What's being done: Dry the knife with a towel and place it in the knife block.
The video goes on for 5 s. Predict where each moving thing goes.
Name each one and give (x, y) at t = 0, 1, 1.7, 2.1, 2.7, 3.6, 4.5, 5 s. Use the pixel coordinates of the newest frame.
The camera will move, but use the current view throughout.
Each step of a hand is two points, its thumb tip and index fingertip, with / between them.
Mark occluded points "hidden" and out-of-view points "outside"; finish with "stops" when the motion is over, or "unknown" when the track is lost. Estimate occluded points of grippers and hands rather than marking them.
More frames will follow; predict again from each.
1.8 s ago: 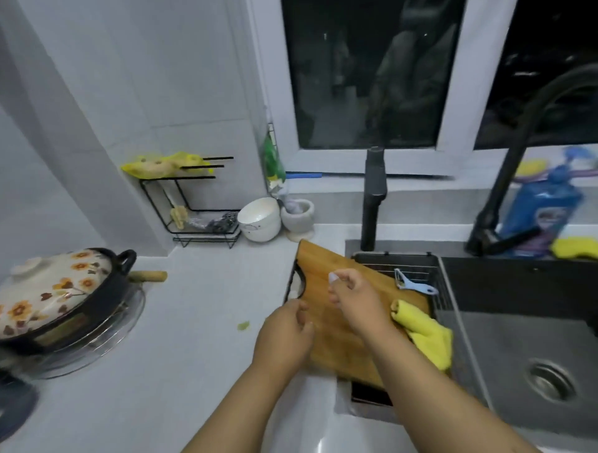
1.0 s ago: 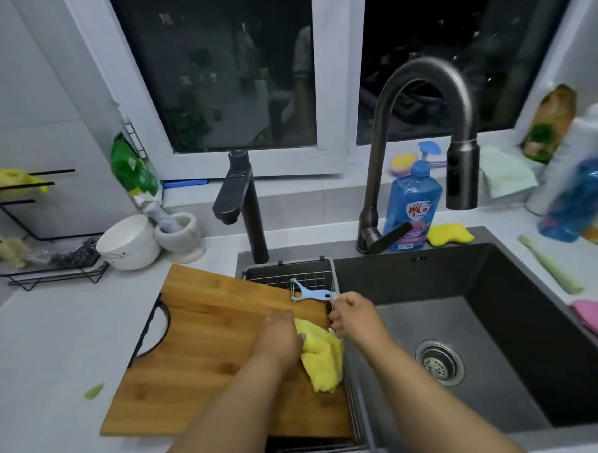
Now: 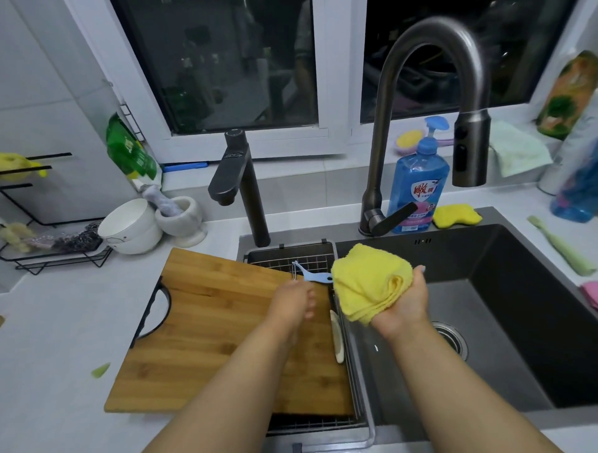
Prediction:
yellow towel: (370, 282) (381, 287) (354, 260) (286, 289) (283, 292) (249, 318) stops
small knife with cream handle: (337, 334) (325, 289) (288, 288) (267, 321) (218, 346) outside hidden hidden
left hand: (308, 283)/(315, 285) (313, 307)/(320, 314) (262, 305)/(269, 323) (256, 291)/(270, 316) (184, 339)/(205, 362) outside unknown
right hand: (415, 264)/(372, 257) (403, 263)/(374, 266) (358, 237)/(355, 244) (281, 265)/(275, 275) (271, 269)/(275, 281) outside unknown

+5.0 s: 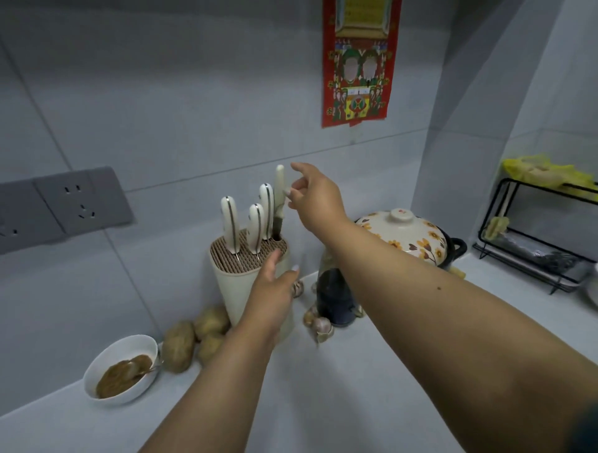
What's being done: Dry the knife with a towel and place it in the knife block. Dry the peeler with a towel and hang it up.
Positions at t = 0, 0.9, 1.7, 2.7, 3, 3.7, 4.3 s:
small knife with cream handle: (279, 198) (275, 210) (301, 230) hidden hidden hidden hidden
left hand: (296, 264)/(278, 242) (296, 266)/(279, 245) (526, 305)/(501, 279) outside outside outside outside
right hand: (289, 189)/(293, 165) (276, 182)/(282, 177) (586, 260)/(550, 261) outside unknown

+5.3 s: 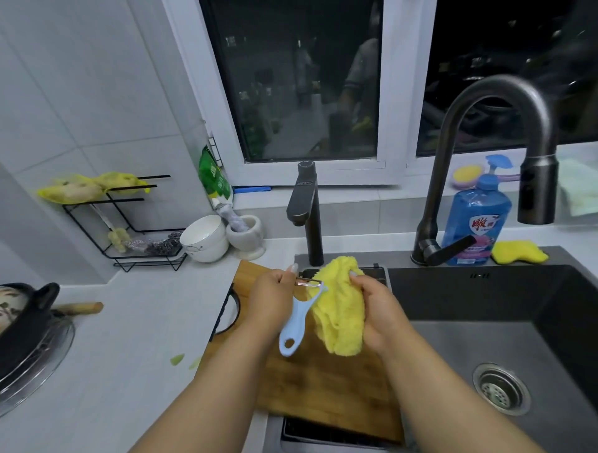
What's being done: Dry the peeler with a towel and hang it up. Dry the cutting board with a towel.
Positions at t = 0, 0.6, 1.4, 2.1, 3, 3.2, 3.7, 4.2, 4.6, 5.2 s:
yellow towel: (338, 306) (332, 322) (338, 327) (294, 335) hidden hidden hidden hidden hidden (231, 300)
light blue peeler: (299, 316) (306, 286) (288, 297) (254, 290) (170, 215) (161, 207) (144, 215) (120, 218) (116, 221) (116, 221)
wooden cutting board: (304, 353) (304, 353) (304, 353) (304, 353) (304, 353) (304, 353) (304, 353) (304, 353) (304, 353) (286, 346)
left hand: (295, 264)/(286, 290) (301, 280)/(297, 293) (267, 275)/(268, 287) (214, 294)/(217, 288) (152, 220)/(156, 220) (143, 211)/(143, 210) (127, 210)/(129, 214) (104, 218)/(100, 226) (167, 237)/(170, 240) (232, 288)/(228, 309)
right hand: (346, 276)/(330, 278) (309, 296)/(311, 300) (305, 312)/(313, 315) (280, 323)/(294, 310) (154, 223)/(163, 211) (144, 215)/(152, 207) (134, 222)/(143, 204) (143, 217)/(149, 209) (183, 220)/(184, 215) (309, 293)/(308, 300)

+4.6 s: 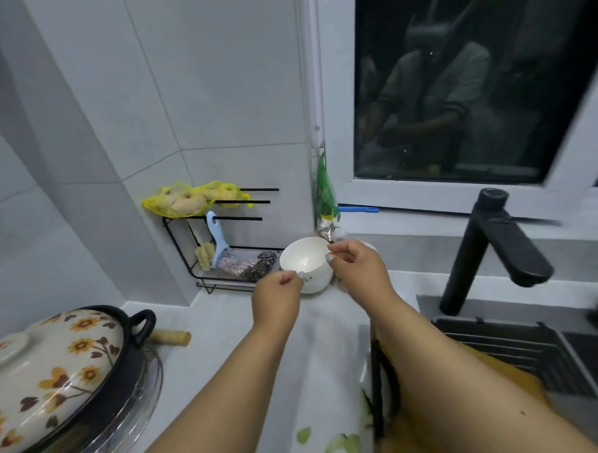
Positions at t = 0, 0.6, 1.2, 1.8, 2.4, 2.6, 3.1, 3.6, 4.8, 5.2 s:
wooden cutting board: (462, 402) outside (473, 430) outside outside stops
left hand: (303, 273)/(304, 276) (384, 348)/(390, 382) (344, 331)/(355, 358) (400, 373)/(387, 398) (428, 403)/(414, 398) (432, 402)/(411, 385) (431, 399)/(412, 370) (432, 397)/(410, 370) (427, 395)/(425, 378) (424, 389)/(426, 382)
right hand: (329, 253)/(328, 246) (509, 377)/(509, 387) outside outside (521, 431)/(528, 406) outside (536, 379)/(542, 348) (547, 368)/(541, 338) outside/(573, 448) outside

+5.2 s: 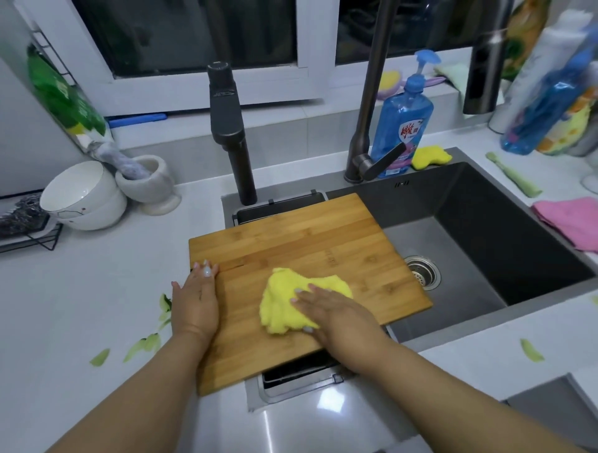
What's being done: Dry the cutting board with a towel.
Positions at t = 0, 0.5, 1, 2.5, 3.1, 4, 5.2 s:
yellow towel: (297, 299) (383, 217) (376, 224) (400, 205) (380, 239) (292, 218) (251, 303)
wooden cutting board: (301, 287) (301, 287) (302, 283) (281, 250) (302, 285) (295, 291) (295, 291)
left hand: (201, 270)/(216, 265) (205, 272)/(207, 267) (191, 275)/(193, 290) (143, 251)/(145, 265) (227, 301)/(192, 277) (227, 305)/(194, 279) (206, 301)/(195, 289)
right hand: (305, 332)/(296, 313) (393, 214)/(391, 214) (375, 217)/(382, 226) (419, 138)/(380, 184) (370, 242)/(366, 226) (277, 227)/(283, 208) (260, 328)/(252, 307)

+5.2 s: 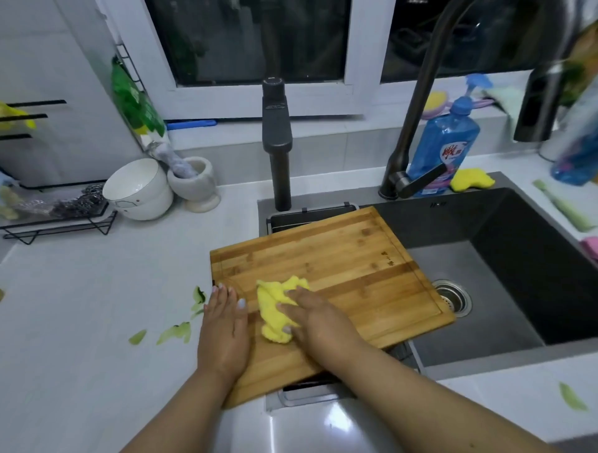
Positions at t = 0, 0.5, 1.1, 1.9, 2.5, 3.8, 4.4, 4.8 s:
yellow towel: (279, 306) (390, 289) (337, 310) (363, 212) (300, 256) (314, 265) (320, 143) (281, 130)
left hand: (239, 298)/(229, 285) (234, 293)/(230, 282) (234, 293)/(232, 284) (263, 299)/(260, 284) (251, 296)/(255, 285) (303, 245)/(301, 241) (273, 104)/(280, 98) (250, 146)/(242, 125)
right hand: (286, 331)/(280, 310) (379, 325)/(386, 306) (342, 326)/(337, 302) (358, 217)/(361, 217) (309, 226)/(298, 243) (325, 230)/(327, 246) (348, 117)/(342, 113) (300, 132)/(299, 125)

